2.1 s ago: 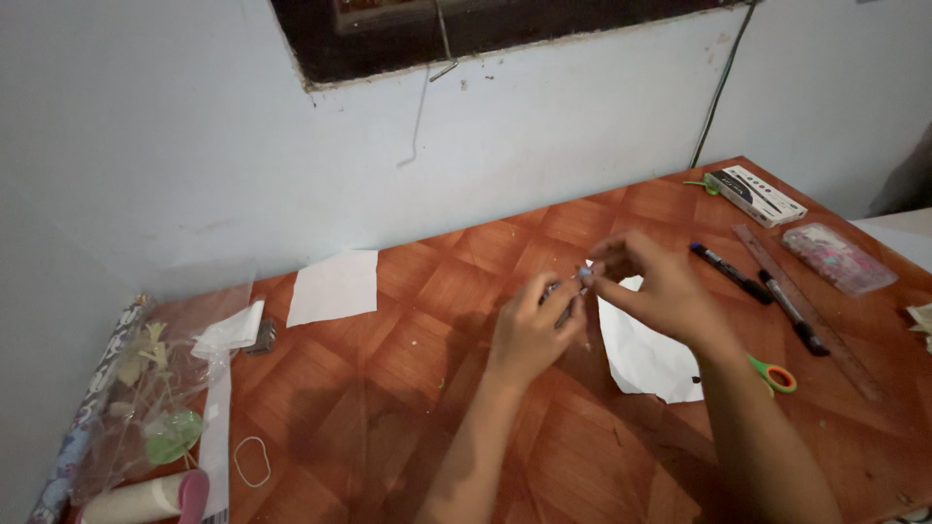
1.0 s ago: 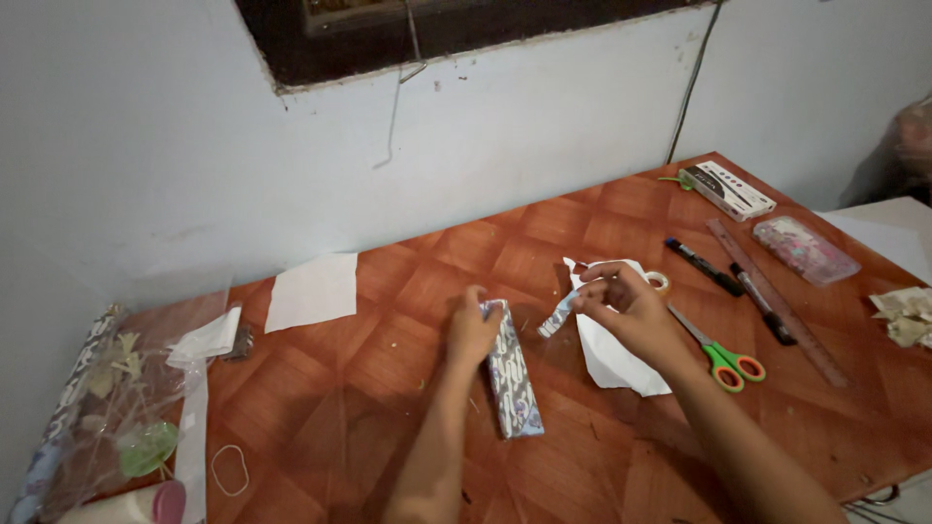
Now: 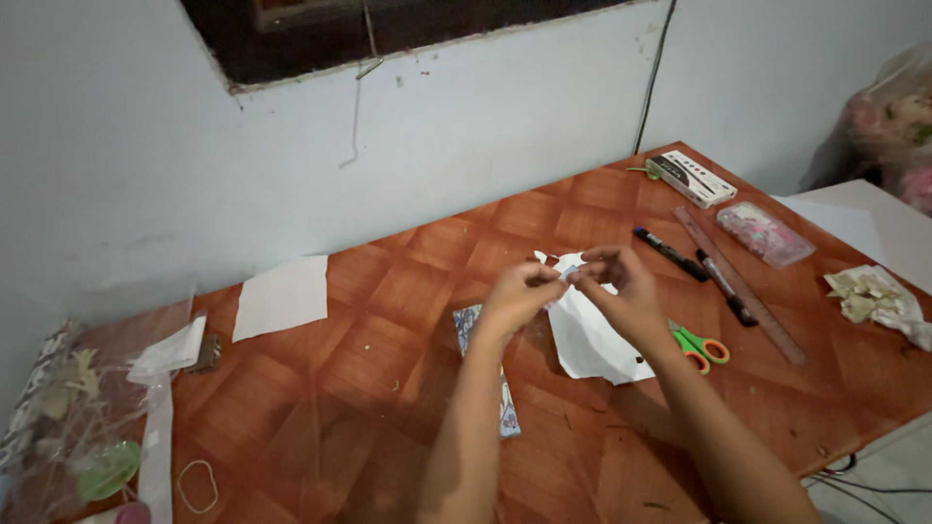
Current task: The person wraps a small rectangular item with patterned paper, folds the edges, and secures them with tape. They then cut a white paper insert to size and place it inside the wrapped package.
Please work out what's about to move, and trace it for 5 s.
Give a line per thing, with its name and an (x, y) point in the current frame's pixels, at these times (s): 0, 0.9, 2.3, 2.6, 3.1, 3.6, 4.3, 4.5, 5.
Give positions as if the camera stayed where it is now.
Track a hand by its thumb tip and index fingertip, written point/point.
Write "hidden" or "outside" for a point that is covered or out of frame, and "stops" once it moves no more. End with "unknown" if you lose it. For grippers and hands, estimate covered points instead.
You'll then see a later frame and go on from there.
small strip of patterned paper: (564, 277) (621, 292) (638, 290) (641, 305) (642, 308) (625, 295) (614, 303) (605, 307) (553, 285)
green and orange scissors: (687, 342) (687, 342) (718, 340) (707, 341) (698, 341) (715, 333) (700, 333) (699, 332) (713, 337)
left hand: (565, 282)/(564, 282) (620, 298)/(618, 299) (639, 288)/(641, 290) (646, 304)/(645, 305) (650, 305)/(645, 306) (629, 285)/(634, 286) (615, 288)/(623, 292) (610, 294)/(615, 297) (559, 277)/(561, 271)
right hand: (576, 279)/(588, 258) (707, 363)/(724, 358) (727, 374)/(727, 369) (719, 374)/(716, 373) (715, 372)/(709, 368) (709, 358)/(731, 362) (707, 356)/(731, 342) (718, 350)/(732, 346) (567, 274)/(567, 271)

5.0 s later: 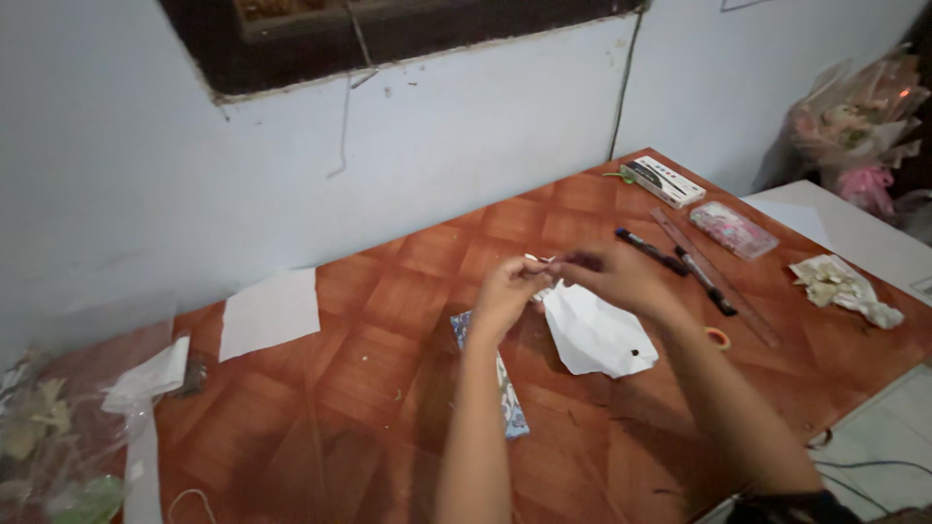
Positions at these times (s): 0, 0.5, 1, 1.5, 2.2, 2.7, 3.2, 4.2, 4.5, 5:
box wrapped in blue patterned paper: (498, 377) (498, 377) (498, 377) (501, 368) (496, 306) (531, 258) (537, 260) stops
small strip of patterned paper: (545, 282) (489, 277) (494, 275) (508, 253) (520, 228) (536, 229) (528, 234) (527, 246) stops
left hand: (549, 275)/(550, 269) (490, 272)/(474, 258) (487, 281)/(473, 265) (494, 318)/(460, 329) (507, 287)/(474, 262) (534, 261)/(517, 249) (543, 268)/(528, 252) (541, 269)/(529, 248) stops
right hand: (559, 270)/(557, 268) (502, 270)/(495, 265) (509, 263)/(508, 259) (520, 251)/(520, 244) (540, 226)/(538, 221) (565, 221)/(555, 212) (555, 232)/(546, 225) (543, 243)/(545, 228) (542, 245)/(548, 232) (535, 248)/(557, 235)

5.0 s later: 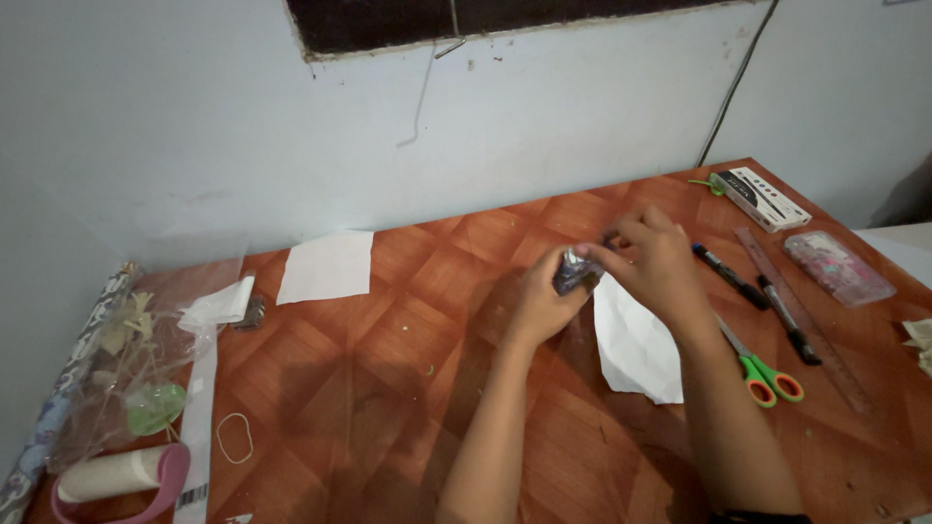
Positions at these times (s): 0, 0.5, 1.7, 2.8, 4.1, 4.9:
box wrapped in blue patterned paper: (575, 272) (581, 277) (578, 275) (573, 274) (563, 282) (562, 289)
left hand: (589, 280)/(580, 251) (592, 286)/(588, 262) (586, 280)/(576, 255) (579, 278)/(570, 243) (575, 278)/(560, 247) (573, 278)/(550, 247)
right hand: (581, 254)/(608, 244) (599, 262)/(610, 247) (620, 245)/(604, 229) (599, 268)/(596, 242) (590, 268)/(592, 248) (585, 271)/(593, 250)

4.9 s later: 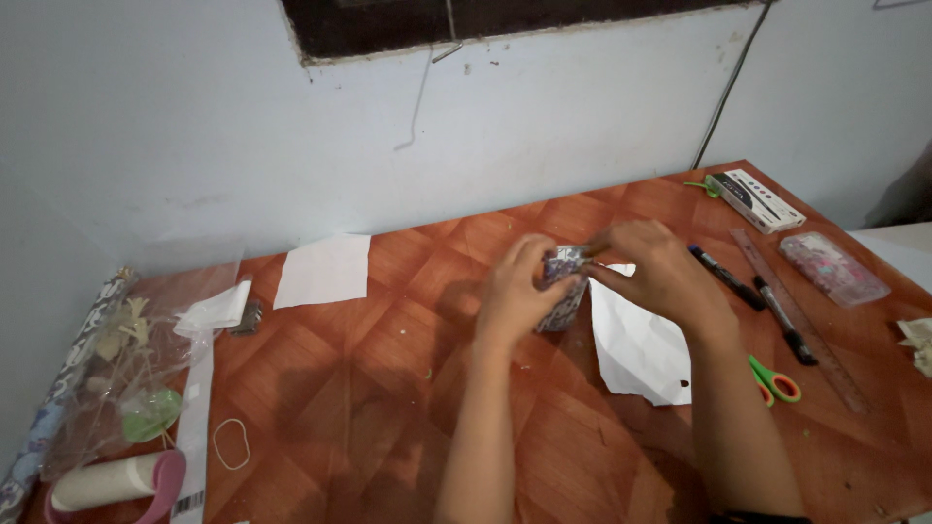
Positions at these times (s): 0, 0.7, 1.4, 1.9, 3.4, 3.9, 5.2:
right hand: (586, 273)/(593, 252) (581, 274)/(580, 253) (578, 279)/(567, 255) (577, 281)/(567, 255) (582, 274)/(592, 255) (584, 274)/(608, 253) (593, 270)/(612, 261)

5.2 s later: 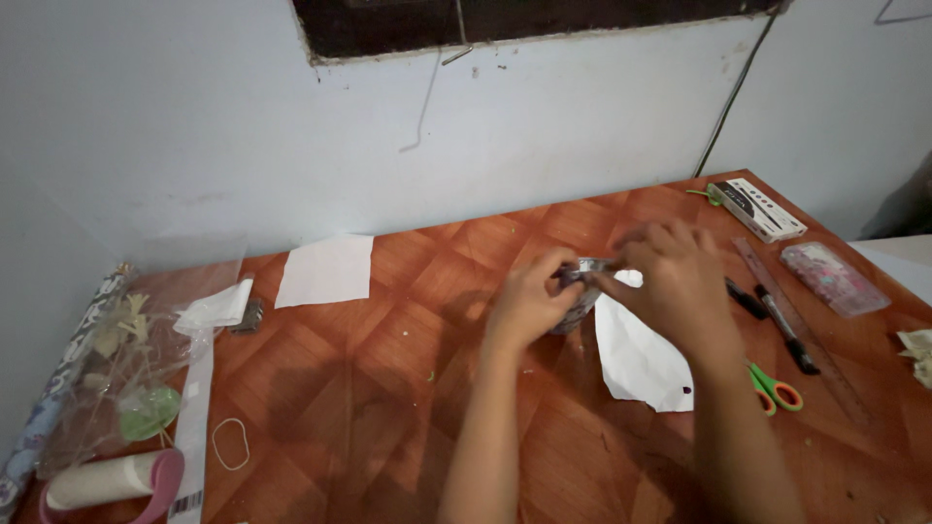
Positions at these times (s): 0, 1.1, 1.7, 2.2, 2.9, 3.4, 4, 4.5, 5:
left hand: (582, 281)/(571, 259) (573, 275)/(576, 254) (567, 264)/(566, 262) (576, 266)/(571, 267) (553, 249)/(562, 248) (583, 269)/(578, 250) (575, 262)/(572, 255) (580, 268)/(576, 258) (581, 274)/(578, 266)
right hand: (598, 275)/(618, 266) (608, 280)/(615, 268) (607, 247)/(602, 241) (605, 274)/(611, 259) (598, 259)/(605, 252) (601, 260)/(606, 252) (613, 257)/(607, 248) (597, 277)/(593, 256) (598, 283)/(596, 263)

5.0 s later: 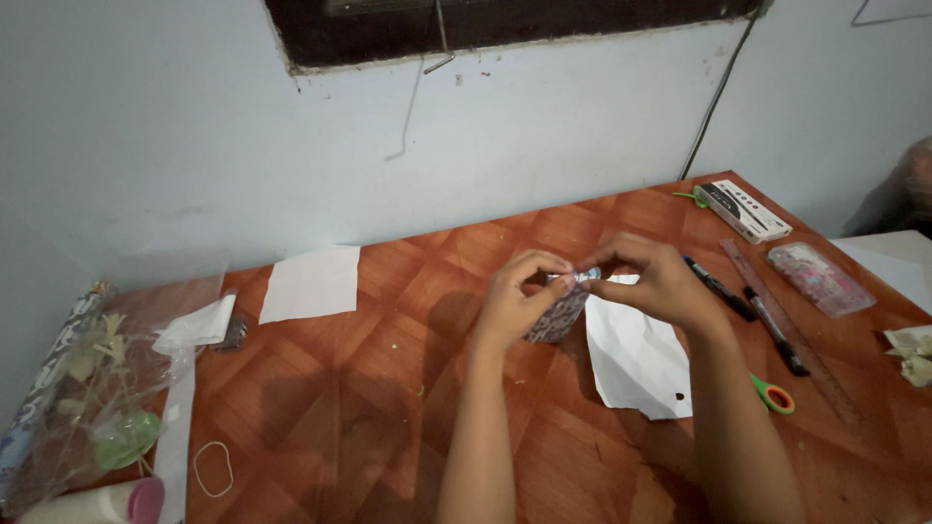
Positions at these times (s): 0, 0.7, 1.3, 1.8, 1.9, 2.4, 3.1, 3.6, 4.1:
box wrapped in blue patterned paper: (559, 309) (566, 316) (563, 309) (556, 285) (546, 298) (503, 329) (498, 336) stops
small strip of patterned paper: (580, 277) (569, 304) (569, 292) hidden hidden hidden hidden hidden hidden
torn white paper with a small hole: (636, 348) (636, 348) (636, 348) (636, 348) (636, 348) (636, 348) (636, 348) (659, 336) (664, 244)
left hand: (569, 280)/(565, 272) (566, 318)/(562, 297) (563, 324)/(553, 273) (546, 296)/(539, 270) (533, 308)/(534, 284) (531, 355)/(527, 303) (540, 356)/(531, 316) (560, 329)/(546, 300) (560, 319)/(543, 301)
right hand: (586, 289)/(583, 269) (589, 320)/(579, 297) (591, 305)/(585, 284) (601, 281)/(607, 260) (590, 295)/(596, 272) (563, 331)/(577, 314) (665, 287)/(678, 285) (668, 328)/(685, 318) (682, 254)/(679, 261)

